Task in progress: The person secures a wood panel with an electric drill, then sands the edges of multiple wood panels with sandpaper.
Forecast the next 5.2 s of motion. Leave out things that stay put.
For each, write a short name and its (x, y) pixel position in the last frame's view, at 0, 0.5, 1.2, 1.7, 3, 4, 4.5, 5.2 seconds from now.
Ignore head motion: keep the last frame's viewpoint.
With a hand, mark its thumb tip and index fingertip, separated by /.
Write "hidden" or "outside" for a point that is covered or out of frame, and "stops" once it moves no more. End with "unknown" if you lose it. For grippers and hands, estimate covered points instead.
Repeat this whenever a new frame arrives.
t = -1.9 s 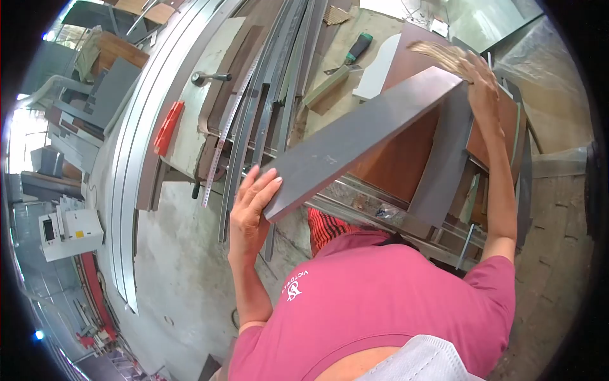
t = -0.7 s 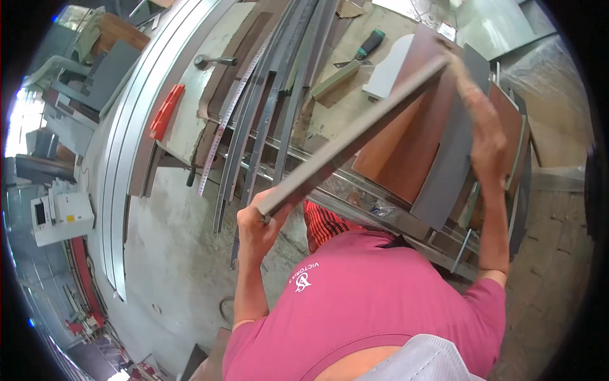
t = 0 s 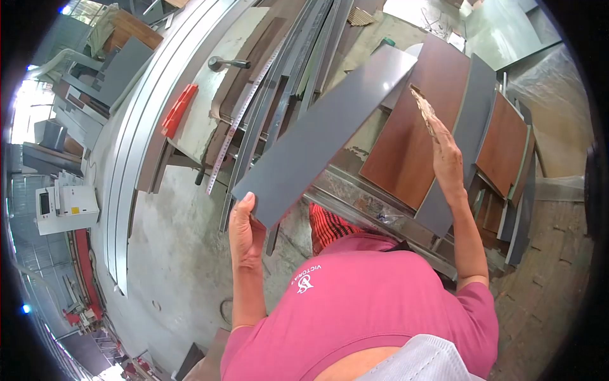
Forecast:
torn brown cardboard-like sanding sheet: (425, 111) (451, 111) (511, 155) (547, 212) (521, 294) (420, 161) (375, 156) (496, 118)
long glossy gray panel: (325, 131) (277, 100) (285, 99) stops
notched brown wood panel: (502, 143) (502, 143) (502, 143) (502, 143) (515, 146) (405, 151) (416, 142) (437, 161)
left hand: (248, 192)/(260, 182) (236, 173)/(245, 167) (264, 168)/(272, 191) (425, 230)/(404, 236) (493, 136)/(490, 148) (346, 141)/(361, 145) (362, 155)/(359, 143) (391, 188)/(394, 162)
right hand: (435, 135)/(432, 117) (459, 140)/(460, 120) (512, 182)/(519, 167) (541, 233)/(550, 222) (509, 311)/(517, 304) (439, 201)/(427, 183) (412, 198)/(388, 190) (509, 169)/(504, 146)

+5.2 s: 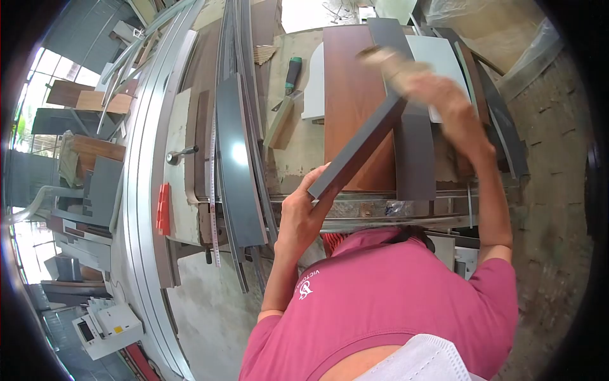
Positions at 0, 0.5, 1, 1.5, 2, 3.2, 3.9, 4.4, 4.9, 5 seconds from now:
torn brown cardboard-like sanding sheet: (393, 67) (401, 141) (366, 116) (443, 127) (431, 144) (488, 212) (498, 216) (486, 166) (366, 160) (364, 163)
notched brown wood panel: (359, 145) (370, 163) (372, 168) (313, 141) (231, 170) (230, 178) stops
L-shaped brown wood piece: (474, 81) (474, 81) (474, 81) (474, 81) (474, 81) (474, 81) (476, 81) (402, 104) (329, 127) (326, 128)
left hand: (333, 192)/(324, 169) (326, 200)/(343, 183) (335, 210)/(351, 196) (289, 199)/(283, 185) (227, 214)/(234, 204) (480, 129)/(477, 138) (475, 101)/(475, 107) (379, 133)/(386, 133) (346, 163)/(355, 165) (340, 163)/(351, 165)
right hand: (437, 101)/(416, 85) (438, 163)/(417, 155) (402, 125)/(384, 116) (476, 136)/(462, 126) (464, 149)/(453, 137) (503, 233)/(503, 221) (507, 235)/(505, 224) (505, 191)/(500, 176) (395, 187)/(392, 168) (385, 184)/(381, 166)

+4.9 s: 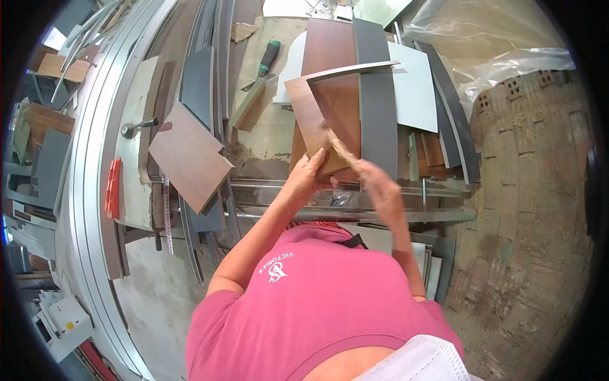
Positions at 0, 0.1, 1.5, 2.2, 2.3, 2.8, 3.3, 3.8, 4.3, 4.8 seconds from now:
torn brown cardboard-like sanding sheet: (343, 150) (340, 153) (408, 87) (449, 162) (451, 166) (452, 177) (341, 175) (345, 74) (241, 212) (353, 38)
L-shaped brown wood piece: (309, 114) (306, 114) (227, 102) (206, 81) stops
long gray panel with chipped edge: (378, 105) (378, 105) (378, 105) (378, 105) (378, 105) (379, 106) (337, 106) (304, 136) (288, 137) (287, 138)
left hand: (323, 151)/(329, 154) (317, 151)/(325, 153) (241, 128)/(245, 117) (272, 96)/(287, 102) (340, 144)/(350, 158) (369, 183)/(370, 188) (297, 175)/(303, 175) (247, 208)/(260, 205) (200, 224)/(232, 206) (233, 207)/(234, 200)
right hand: (368, 178)/(367, 161) (359, 175)/(356, 158) (429, 103)/(426, 89) (460, 184)/(461, 173) (460, 189)/(461, 178) (460, 200)/(461, 189) (370, 202)/(359, 195) (372, 93)/(357, 84) (286, 215)/(262, 216) (369, 45)/(363, 39)

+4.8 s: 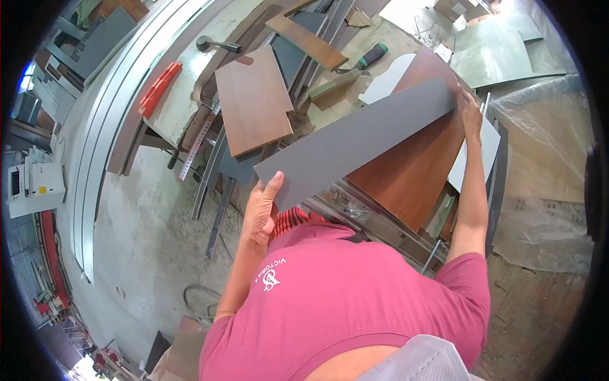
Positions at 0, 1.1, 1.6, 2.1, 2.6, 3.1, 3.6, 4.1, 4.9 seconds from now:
torn brown cardboard-like sanding sheet: (455, 88) (492, 106) (424, 130) (468, 139) (459, 133) (305, 127) (486, 148) (331, 178) (430, 133)
long gray panel with chipped edge: (360, 139) (379, 135) (374, 138) (357, 129) (359, 133) (370, 128) (358, 141) (374, 161) (360, 172)
left hand: (281, 173)/(281, 166) (289, 173)/(299, 147) (269, 149)/(295, 139) (265, 157)/(266, 139) (265, 141)/(271, 137) (249, 161)/(247, 136) (246, 169)/(244, 148) (251, 162)/(263, 145) (243, 175)/(259, 165)
right hand: (465, 102)/(462, 93) (499, 128)/(499, 117) (448, 168)/(437, 147) (469, 161)/(470, 149) (465, 155)/(466, 143) (362, 177)/(338, 158) (490, 161)/(491, 151) (394, 219)/(366, 211) (448, 153)/(440, 136)

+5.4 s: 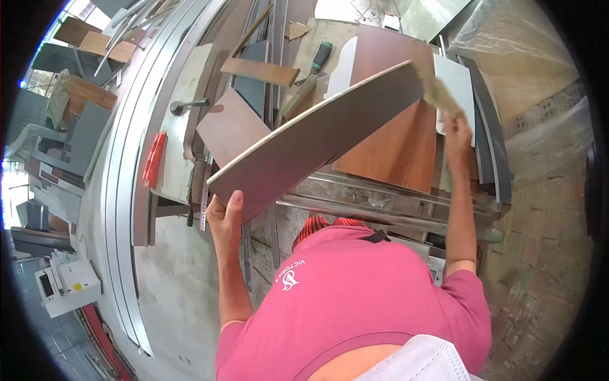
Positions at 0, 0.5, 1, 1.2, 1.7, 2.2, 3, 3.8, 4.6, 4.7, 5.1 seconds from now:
torn brown cardboard-like sanding sheet: (436, 92) (365, 123) (419, 101) (408, 101) (309, 73) (300, 80) (501, 165) (508, 182) (468, 113) (470, 104) (450, 138)
long gray panel with chipped edge: (316, 138) (323, 131) (326, 137) (321, 144) (260, 145) (245, 116) (242, 110) stops
white rectangular panel: (456, 95) (456, 95) (456, 95) (456, 95) (456, 95) (456, 95) (456, 95) (454, 95) (403, 152) (402, 156) (396, 158)
left hand: (243, 193)/(242, 184) (227, 186)/(240, 179) (239, 202)/(250, 197) (241, 212)/(254, 202) (234, 231)/(230, 218) (235, 197)/(246, 194) (434, 147)/(435, 155) (450, 102)/(450, 102) (367, 174)/(372, 171) (372, 173)/(371, 171) (369, 176)/(367, 175)
right hand: (444, 114)/(446, 105) (376, 167)/(370, 153) (422, 107)/(417, 97) (403, 104)/(400, 98) (309, 78)/(306, 76) (325, 90)/(317, 86) (502, 191)/(500, 183) (509, 206)/(507, 198) (464, 135)/(463, 122) (475, 133)/(476, 117) (460, 159)/(453, 149)

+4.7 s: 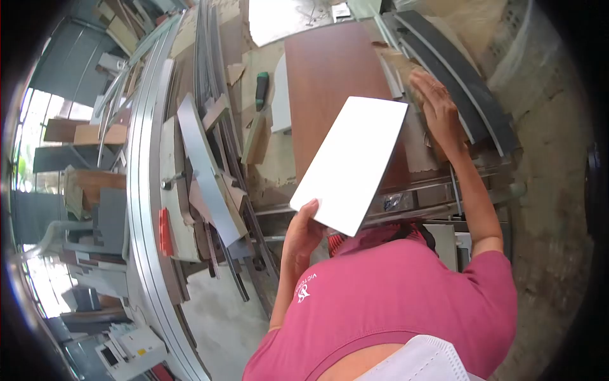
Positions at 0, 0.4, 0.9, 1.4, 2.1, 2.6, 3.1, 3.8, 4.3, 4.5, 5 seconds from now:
torn brown cardboard-like sanding sheet: (400, 67) (400, 117) (377, 92) (275, 193) (330, 198) (381, 158) (264, 202) (395, 117) (400, 149) (398, 150) (418, 150)
white rectangular panel: (351, 162) (345, 167) (345, 165) (334, 143) (336, 187) (309, 188) (328, 195) (337, 185) (220, 173) (207, 169) (207, 160)
left hand: (314, 198)/(323, 191) (311, 202)/(321, 196) (306, 195)/(314, 190) (293, 205)/(277, 189) (297, 229)/(311, 212) (304, 232)/(240, 196) (250, 245)/(274, 207) (286, 212)/(282, 199) (210, 225)/(212, 215) (200, 214)/(202, 204) (209, 202)/(225, 191)
right hand: (423, 96)/(413, 78) (421, 135)/(408, 127) (399, 104)/(387, 95) (341, 206)/(314, 197) (383, 214)/(359, 211) (417, 179)/(399, 162) (316, 208)/(288, 203) (417, 137)/(407, 122) (430, 163)/(418, 151) (427, 163)/(416, 152) (446, 167)/(436, 150)

